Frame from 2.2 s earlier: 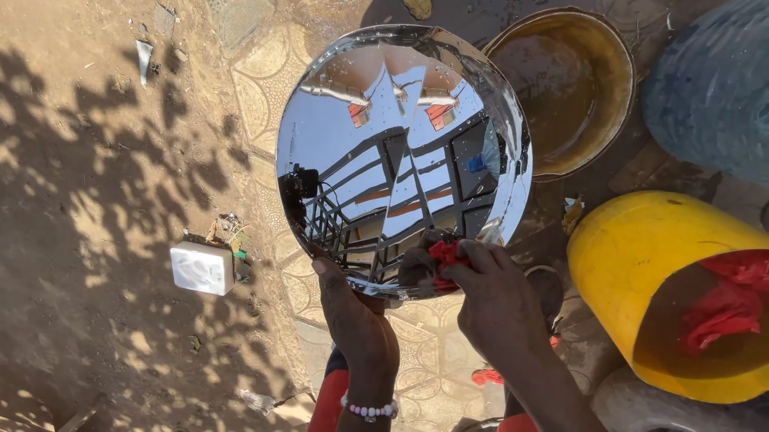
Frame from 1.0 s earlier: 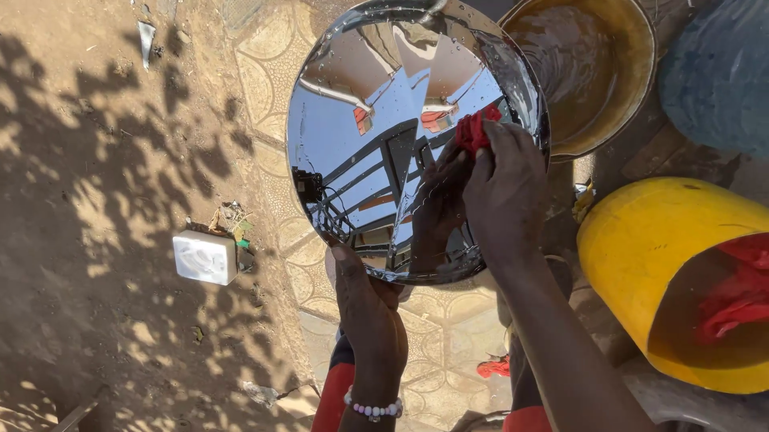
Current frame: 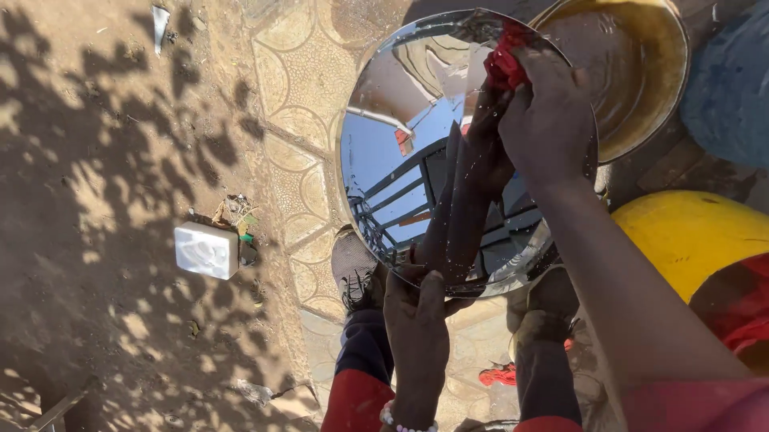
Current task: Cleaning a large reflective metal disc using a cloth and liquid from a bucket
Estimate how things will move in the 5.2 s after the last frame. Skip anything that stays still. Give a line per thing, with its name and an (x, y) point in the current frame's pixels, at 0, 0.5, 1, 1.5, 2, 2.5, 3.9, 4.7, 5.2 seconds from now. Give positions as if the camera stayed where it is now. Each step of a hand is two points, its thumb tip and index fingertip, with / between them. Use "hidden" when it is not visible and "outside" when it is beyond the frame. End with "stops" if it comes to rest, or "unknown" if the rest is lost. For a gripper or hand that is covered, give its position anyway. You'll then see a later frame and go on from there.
large shiny metal disc: (467, 154) (465, 145) (462, 148) (458, 150) (458, 143) (461, 149) (642, 80) (570, 88) (551, 84)
small red cloth: (506, 64) (405, 48) (383, 81) (548, 129) (509, 72) (513, 129) hidden hidden (611, 176)
left hand: (435, 272)/(434, 261) (431, 279)/(430, 252) (430, 277)/(430, 258) (423, 279)/(423, 274) (427, 275)/(424, 271) (420, 273)/(418, 273) (441, 233)/(441, 218) outside/(481, 13) outside
right hand: (523, 89)/(509, 47) (436, 76)/(423, 50) (400, 110)/(402, 76) (543, 158)/(557, 138) (511, 103)/(514, 87) (497, 157)/(505, 149) (730, 215)/(740, 187) (626, 131)/(611, 127) (613, 157)/(609, 153)

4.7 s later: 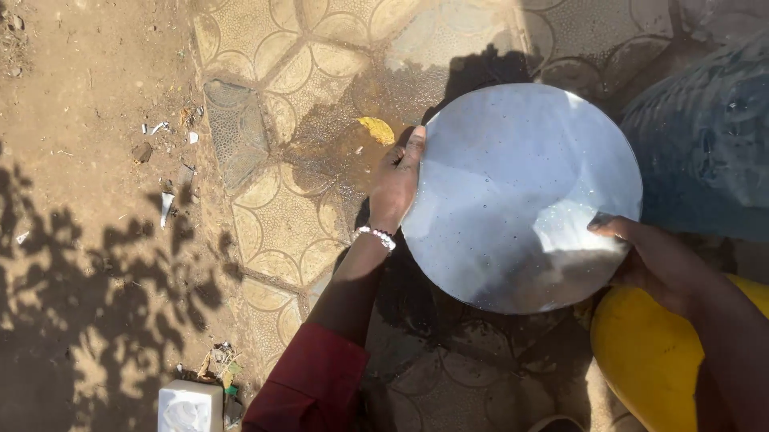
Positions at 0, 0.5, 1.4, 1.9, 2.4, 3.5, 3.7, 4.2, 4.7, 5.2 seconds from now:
large shiny metal disc: (520, 198) (504, 198) (503, 185) (510, 191) (513, 192) (497, 200) (492, 200) (499, 210) stops
small red cloth: hidden (600, 271) (495, 81) (505, 78) (500, 73) (471, 91) (447, 104) (509, 87) (471, 97) (437, 120)
left hand: (422, 128)/(424, 155) (436, 115)/(430, 126) (417, 96)/(405, 107) (426, 110)/(417, 135) (419, 112)/(423, 135) (426, 104)/(419, 129) (420, 107)/(411, 133) (422, 121)/(422, 146) (422, 122)/(420, 149) (418, 125)/(417, 153)
right hand: (593, 226)/(580, 224) (591, 252)/(589, 249) (495, 69)/(502, 78) (510, 94)/(511, 65) (494, 89)/(506, 59) (467, 103)/(469, 79) (449, 117)/(446, 95) (506, 97)/(512, 84) (467, 120)/(467, 90) (451, 134)/(430, 106)

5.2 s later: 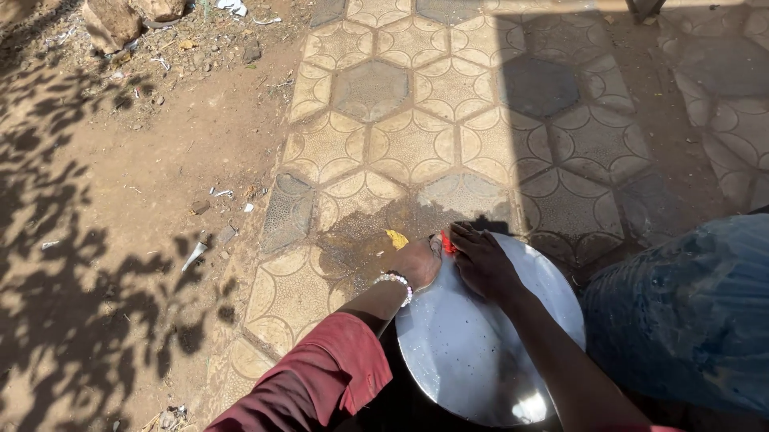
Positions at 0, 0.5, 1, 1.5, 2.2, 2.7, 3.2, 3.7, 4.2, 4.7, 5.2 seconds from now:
small red cloth: (447, 242) (488, 231) (465, 245) (441, 260) (461, 248) (496, 272) (539, 300) (459, 335) (477, 347) (521, 356) (429, 366)
left hand: (435, 238)/(427, 262) (432, 243)/(426, 258) (429, 260)/(425, 264) (451, 222)/(436, 236) (433, 204)/(417, 222) (449, 248)/(427, 254) (441, 243)/(420, 257) (443, 242)/(422, 255) stops
right hand: (456, 255)/(444, 231) (491, 246)/(494, 223) (490, 246)/(497, 225) (447, 274)/(437, 245) (464, 263)/(459, 236) (453, 313)/(450, 287) (535, 315)/(546, 290) (464, 361)/(460, 323) (476, 375)/(484, 333) (490, 383)/(527, 345) (424, 404)/(429, 357)

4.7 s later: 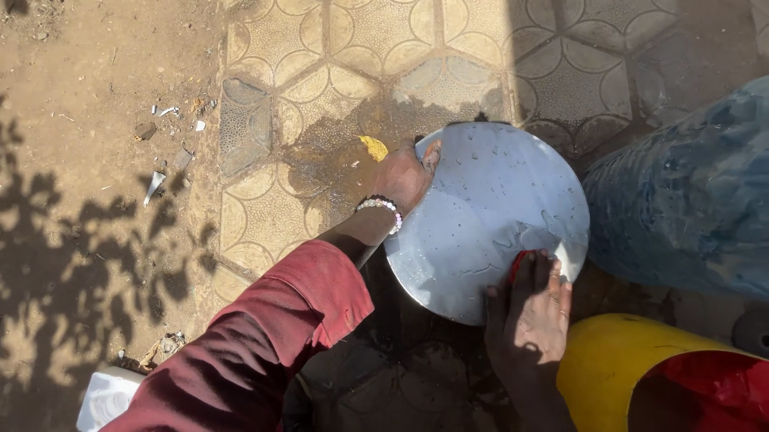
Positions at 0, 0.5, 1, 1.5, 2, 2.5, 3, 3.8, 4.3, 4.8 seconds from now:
small red cloth: (520, 264) (424, 282) (561, 282) (525, 310) (486, 280) (541, 250) (450, 255) (405, 236) (459, 184) (448, 126)
left hand: (438, 141)/(418, 162) (434, 146)/(417, 163) (436, 142)/(415, 161) (432, 143)/(413, 162) (424, 154)/(406, 163) (421, 153)/(403, 173) (398, 167)/(387, 186) stops
right hand: (488, 293)/(527, 252) (420, 318)/(424, 273) (551, 295)/(573, 274) (518, 331)/(531, 299) (493, 298)/(490, 268) (541, 266)/(552, 238) (440, 287)/(447, 249) (398, 254)/(400, 218) (457, 202)/(462, 174) (444, 133)/(449, 113)

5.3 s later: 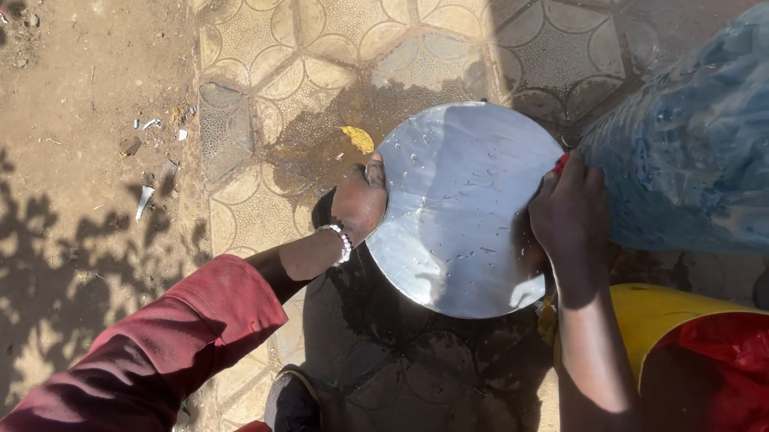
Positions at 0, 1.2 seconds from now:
large shiny metal disc: (470, 210) (455, 189)
small red cloth: (562, 163) (398, 275)
left hand: (380, 154)/(375, 180) (365, 130)/(360, 155)
right hand: (553, 175)/(572, 155) (394, 299)/(397, 260)

